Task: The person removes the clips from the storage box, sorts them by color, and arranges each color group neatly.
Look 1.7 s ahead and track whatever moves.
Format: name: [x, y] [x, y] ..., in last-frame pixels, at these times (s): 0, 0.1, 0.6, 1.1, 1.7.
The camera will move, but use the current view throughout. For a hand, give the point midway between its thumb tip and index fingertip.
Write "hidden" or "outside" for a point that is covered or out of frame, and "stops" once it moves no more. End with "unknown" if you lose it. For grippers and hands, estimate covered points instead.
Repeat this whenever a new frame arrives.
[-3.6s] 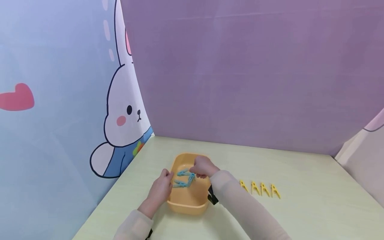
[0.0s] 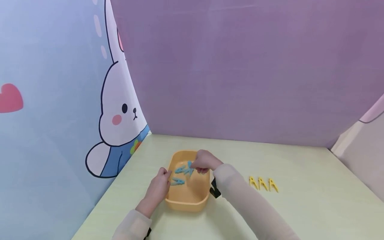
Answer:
blue clothespin: [190, 165] [191, 163] [197, 159] [207, 157] [216, 158]
right hand: [194, 169] [195, 167] [202, 164] [210, 162] [219, 163]

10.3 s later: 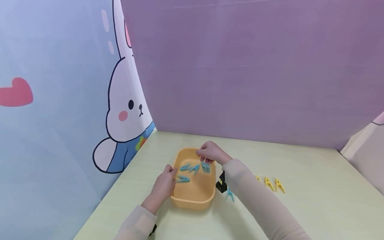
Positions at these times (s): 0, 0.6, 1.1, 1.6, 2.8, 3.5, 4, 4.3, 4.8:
blue clothespin: [195, 169] [195, 169] [195, 169] [195, 169] [191, 170] [192, 163] [194, 158] [199, 156] [206, 154]
right hand: [197, 157] [194, 156] [191, 159] [190, 163] [196, 170] [195, 165] [199, 161] [205, 159] [211, 159]

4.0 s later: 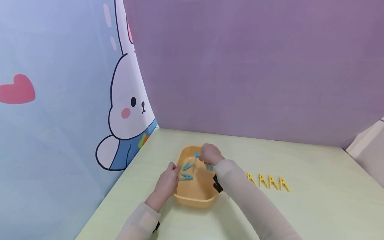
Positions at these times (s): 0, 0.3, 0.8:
blue clothespin: [197, 156] [202, 154] [209, 153]
right hand: [202, 159] [208, 157] [214, 157]

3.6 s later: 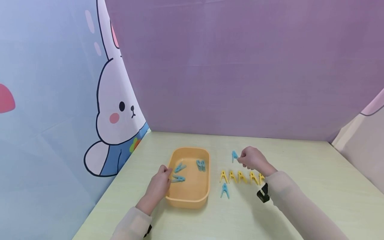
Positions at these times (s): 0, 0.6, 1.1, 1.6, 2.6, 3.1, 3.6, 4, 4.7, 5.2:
blue clothespin: [235, 156] [236, 161] [236, 166] [235, 172] [235, 183] [234, 188] [235, 190] stops
right hand: [239, 163] [241, 168] [241, 172] [241, 178] [241, 188] [239, 192] [239, 196] [240, 195] [237, 187] [233, 179]

